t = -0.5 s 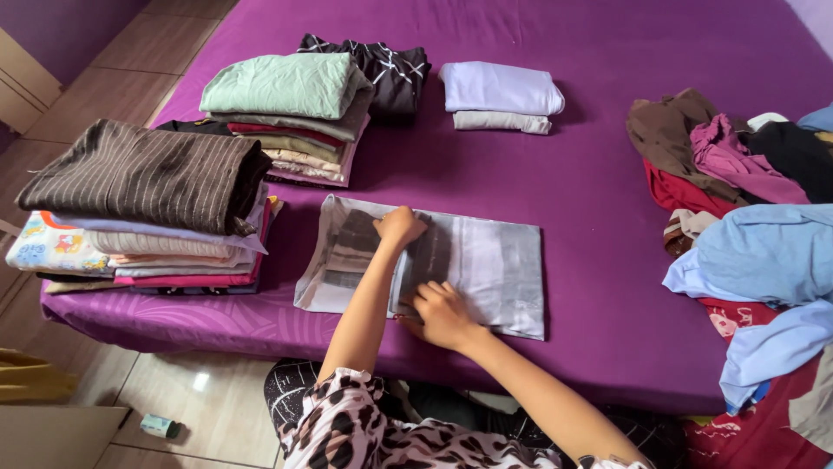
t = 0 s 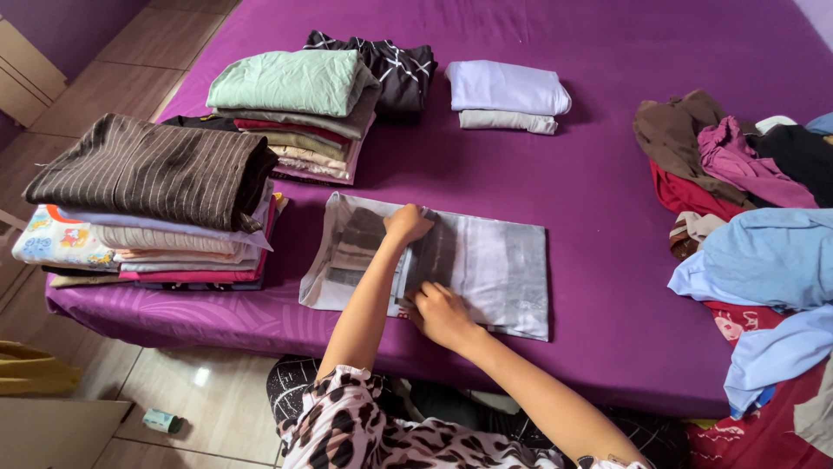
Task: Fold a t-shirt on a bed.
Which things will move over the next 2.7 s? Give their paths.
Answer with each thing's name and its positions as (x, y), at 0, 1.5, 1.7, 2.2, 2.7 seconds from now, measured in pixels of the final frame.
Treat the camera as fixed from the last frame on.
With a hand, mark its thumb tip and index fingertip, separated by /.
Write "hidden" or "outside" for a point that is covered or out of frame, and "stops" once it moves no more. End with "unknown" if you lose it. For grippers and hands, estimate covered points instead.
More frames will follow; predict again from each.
grey and white patterned t-shirt: (428, 267) (421, 265) (421, 265) (467, 269) (530, 276)
left hand: (431, 222)/(421, 212) (489, 313)/(481, 284) (521, 338)/(509, 322) (573, 331)/(570, 321) (592, 318)/(591, 309)
right hand: (412, 310)/(414, 299) (518, 232)/(537, 226) (513, 236)/(529, 241) (571, 238)/(577, 245) (624, 212)/(622, 219)

